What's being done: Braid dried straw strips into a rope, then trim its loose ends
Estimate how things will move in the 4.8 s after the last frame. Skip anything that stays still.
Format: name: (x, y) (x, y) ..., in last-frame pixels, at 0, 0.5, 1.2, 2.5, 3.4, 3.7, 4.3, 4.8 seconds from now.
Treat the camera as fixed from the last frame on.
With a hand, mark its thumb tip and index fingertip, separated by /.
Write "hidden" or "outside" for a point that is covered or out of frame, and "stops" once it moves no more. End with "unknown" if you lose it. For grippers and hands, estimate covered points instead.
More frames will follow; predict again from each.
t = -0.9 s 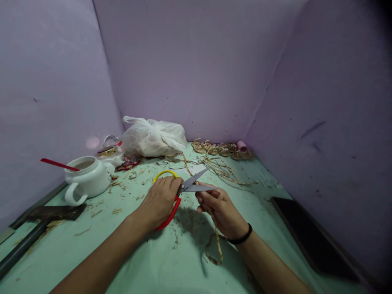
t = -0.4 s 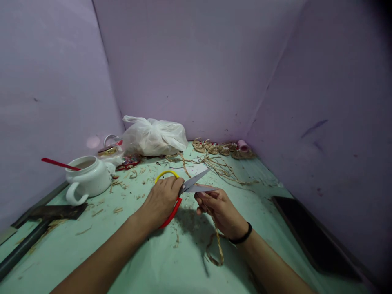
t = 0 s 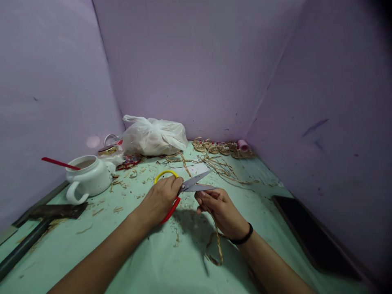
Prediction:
scissors with red and yellow handles: (181, 189) (168, 179) (167, 183) (154, 177) (144, 191) stops
braided straw rope: (207, 205) (195, 207) (192, 209) (199, 206) (189, 215) (190, 215) (190, 213) (192, 208)
left hand: (175, 192)/(182, 188) (179, 184)/(177, 179) (181, 184)/(175, 178) (157, 185)/(155, 182) (191, 192)/(184, 196) (192, 189)/(183, 194) (190, 186)/(187, 186) (182, 179)/(178, 187)
right hand: (197, 193)/(200, 202) (192, 203)/(183, 187) (190, 213)/(181, 190) (196, 193)/(196, 187) (183, 213)/(186, 216) (187, 211)/(187, 215) (184, 204)/(186, 209) (185, 201)/(186, 204)

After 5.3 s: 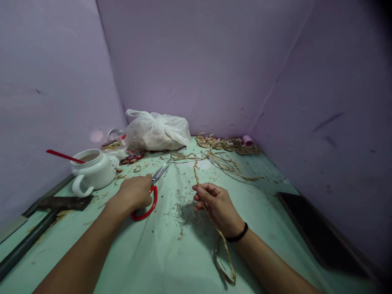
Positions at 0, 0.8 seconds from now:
scissors with red and yellow handles: (151, 184) (174, 176)
braided straw rope: (203, 204) (216, 199)
left hand: (144, 198)/(150, 188) (171, 180)/(174, 174)
right hand: (196, 189)/(195, 190) (209, 177)/(207, 177)

